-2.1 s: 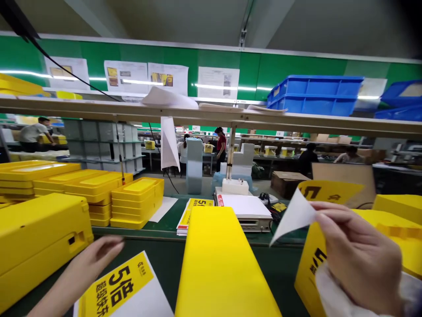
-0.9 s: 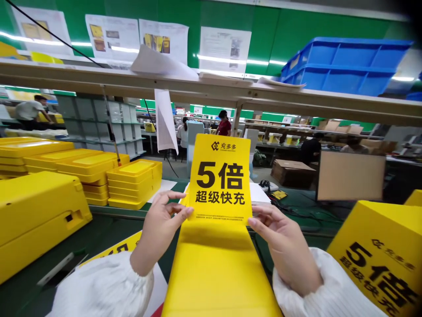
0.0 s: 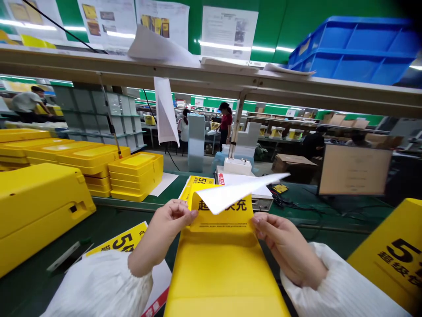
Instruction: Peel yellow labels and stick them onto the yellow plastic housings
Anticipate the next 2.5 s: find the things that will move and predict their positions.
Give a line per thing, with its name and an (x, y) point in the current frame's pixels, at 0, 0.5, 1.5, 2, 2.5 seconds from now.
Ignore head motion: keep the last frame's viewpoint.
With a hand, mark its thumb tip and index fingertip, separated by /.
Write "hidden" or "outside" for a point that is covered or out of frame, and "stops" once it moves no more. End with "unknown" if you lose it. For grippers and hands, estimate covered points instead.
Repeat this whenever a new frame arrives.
yellow printed label: (224, 203) (221, 219) (222, 216) stops
left hand: (198, 213)/(187, 220) (201, 234)/(185, 244) (203, 231)/(186, 241) stops
right hand: (252, 217)/(259, 230) (249, 240)/(260, 251) stops

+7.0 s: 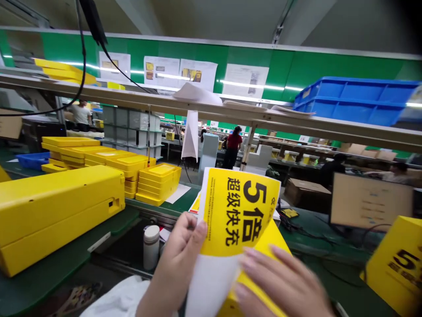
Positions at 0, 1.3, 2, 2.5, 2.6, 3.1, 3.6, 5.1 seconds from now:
yellow printed label: (239, 213) (305, 177) (277, 218) (284, 174) (286, 178) (275, 198) (266, 218) (261, 225)
white backing sheet with red strip: (214, 260) (162, 245) (198, 263) stops
left hand: (205, 225)/(201, 233) (149, 224)/(142, 227) (228, 224)/(249, 250) (257, 203)/(247, 190) (257, 199)/(244, 192) (254, 202)/(243, 210) (248, 224)/(236, 227) (248, 233)/(235, 236)
right hand: (272, 282)/(267, 268) (349, 156)/(352, 161) (333, 224)/(329, 217) (305, 220)/(306, 219) (301, 215)/(301, 217) (293, 215)/(296, 223) (287, 239)/(297, 254) (286, 246)/(297, 260)

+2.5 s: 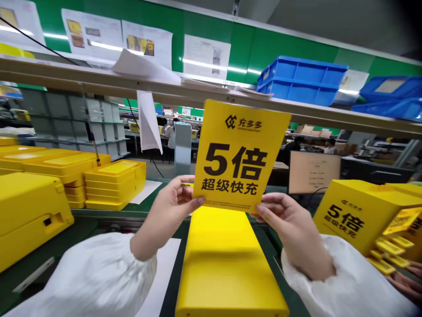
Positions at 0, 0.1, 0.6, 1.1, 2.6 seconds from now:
yellow printed label: (237, 158) (240, 163) (234, 185) (228, 206) (224, 215)
left hand: (208, 196)/(201, 182) (209, 191)/(200, 184) (212, 194)/(202, 203) (209, 217)/(197, 223) (209, 226)/(196, 232)
right hand: (257, 205)/(261, 203) (255, 200)/(257, 201) (251, 200)/(255, 206) (246, 225)/(256, 236) (247, 231)/(257, 241)

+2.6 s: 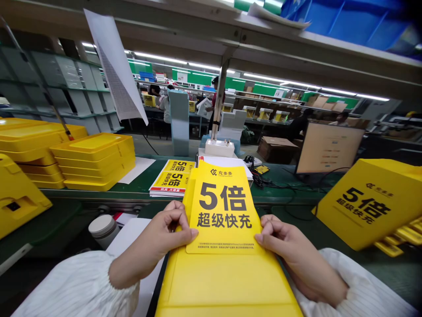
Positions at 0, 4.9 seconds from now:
long yellow plastic housing: (223, 264) (213, 201)
right hand: (255, 234)/(268, 245) (300, 235)/(284, 225)

